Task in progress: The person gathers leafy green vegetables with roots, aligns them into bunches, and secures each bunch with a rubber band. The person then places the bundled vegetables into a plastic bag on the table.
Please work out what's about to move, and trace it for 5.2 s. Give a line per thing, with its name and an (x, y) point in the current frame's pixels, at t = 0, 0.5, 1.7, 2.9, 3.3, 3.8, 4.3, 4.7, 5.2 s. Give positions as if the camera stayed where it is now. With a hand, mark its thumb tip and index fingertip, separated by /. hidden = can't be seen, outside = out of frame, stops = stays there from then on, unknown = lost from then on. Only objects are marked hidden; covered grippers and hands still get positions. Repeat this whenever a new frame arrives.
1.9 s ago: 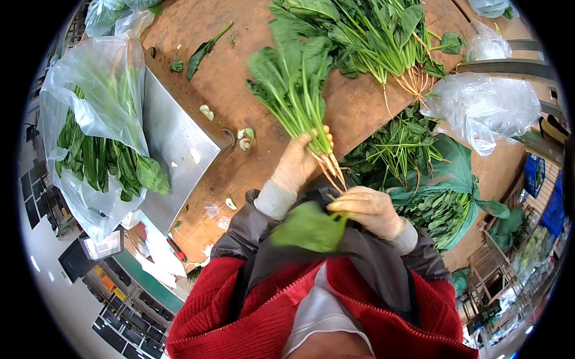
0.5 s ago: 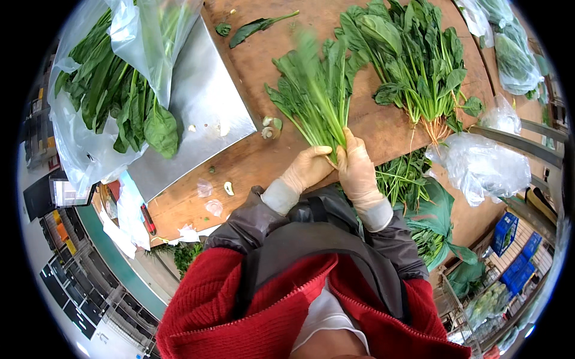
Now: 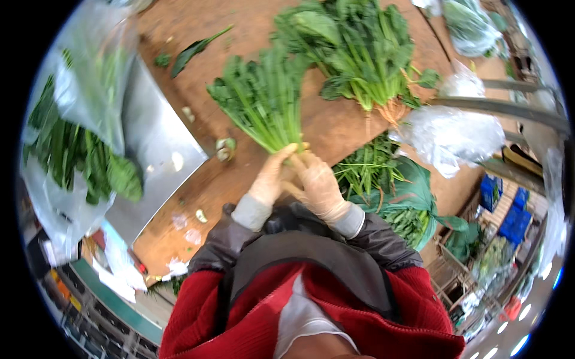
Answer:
bunch of spinach with roots: (268, 106) (257, 91) (259, 86) (246, 84) (262, 84) (276, 99) (293, 109) (268, 114) (264, 113)
leafy spinach plant with root: hidden hidden (396, 61) (362, 62) (382, 67) (347, 105) hidden hidden hidden
left hand: (293, 146)/(303, 142) (276, 143)/(290, 128) (276, 136)/(288, 124) (270, 131)/(282, 120) (281, 135)/(293, 121) (299, 144)/(317, 130) (302, 156)/(312, 141) (269, 149)/(296, 136) (270, 152)/(288, 136)
right hand: (290, 179)/(293, 155) (397, 101)/(398, 96) (381, 130)/(407, 115) (386, 106)/(367, 109) (409, 126)/(392, 118) (350, 148)/(347, 136) (327, 163)/(327, 152) (374, 179)/(362, 178) (303, 162)/(300, 158)

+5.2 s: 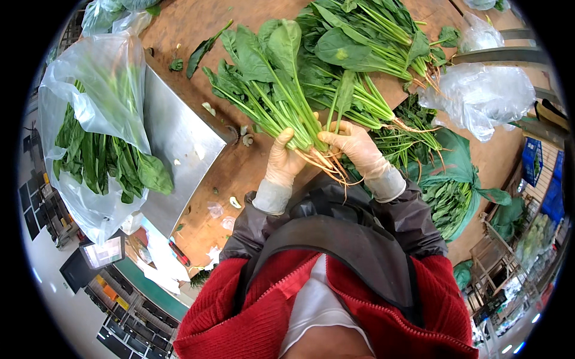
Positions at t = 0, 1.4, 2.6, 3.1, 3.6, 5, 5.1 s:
bunch of spinach with roots: (277, 94) (263, 87) (248, 83) (275, 90) (237, 74) (268, 84) (269, 83)
spinach plant with long root: (352, 97) (352, 97) (352, 97) (352, 97) (382, 23) (342, 44) (340, 47)
small spinach sprig: hidden (446, 75) (430, 22) (430, 22) hidden hidden hidden
left hand: (288, 131)/(307, 113) (285, 116)/(300, 101) (265, 124)/(281, 106) (295, 122)/(307, 112) (250, 125)/(274, 106) (298, 118)/(310, 106) (301, 117)/(312, 105)
right hand: (323, 136)/(322, 133) (453, 122)/(428, 111) (379, 33)/(396, 19) (364, 105)/(370, 86) (437, 75)/(422, 70) (375, 81)/(372, 78) (372, 86)/(385, 76)

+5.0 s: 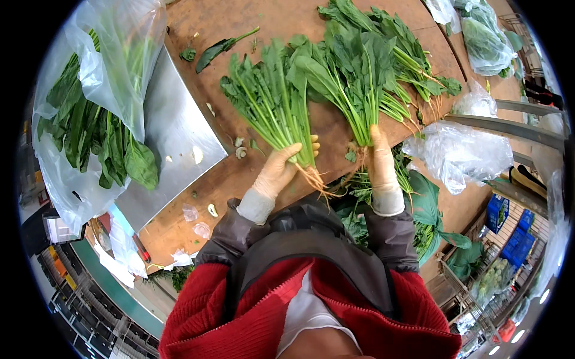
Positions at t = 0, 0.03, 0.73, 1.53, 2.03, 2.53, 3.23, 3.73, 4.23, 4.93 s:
bunch of spinach with roots: (277, 103) (277, 103) (286, 99) (280, 98) (266, 109) (286, 115) (282, 122) (280, 122) (272, 119) (273, 119)
left hand: (298, 145)/(308, 134) (300, 144)/(311, 134) (315, 149)/(321, 128) (295, 144)/(310, 126) (300, 143)/(306, 129) (298, 153)/(317, 138) (293, 155)/(312, 138) (285, 157)/(312, 140) (280, 162)/(299, 144) (285, 163)/(305, 143)
right hand: (375, 127)/(372, 122) (371, 130)/(384, 123) (359, 131)/(364, 129) (359, 144)/(380, 131) (362, 144)/(365, 132) (318, 180)/(311, 158) (330, 181)/(332, 174) (338, 185)/(344, 172) (304, 159)/(308, 145) (301, 162)/(308, 153)

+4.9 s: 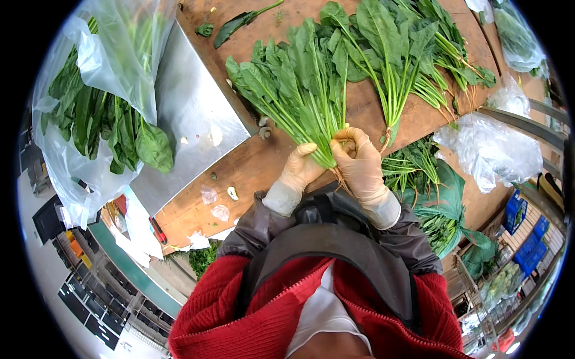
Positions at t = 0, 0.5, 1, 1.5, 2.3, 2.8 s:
bunch of spinach with roots: (301, 97) (299, 96) (301, 96) (302, 101) (296, 98) (293, 81)
spinach plant with long root: (391, 65) (391, 65) (391, 65) (391, 65) (391, 65) (426, 64)
left hand: (314, 146)/(336, 125) (315, 142)/(336, 127) (319, 142)/(337, 122) (315, 146)/(336, 121) (302, 145)/(325, 129) (294, 139)/(322, 123)
right hand: (331, 146)/(339, 136) (325, 147)/(326, 136) (338, 150)/(345, 143) (337, 149)/(342, 144) (383, 118)/(407, 108) (429, 123)/(403, 107)

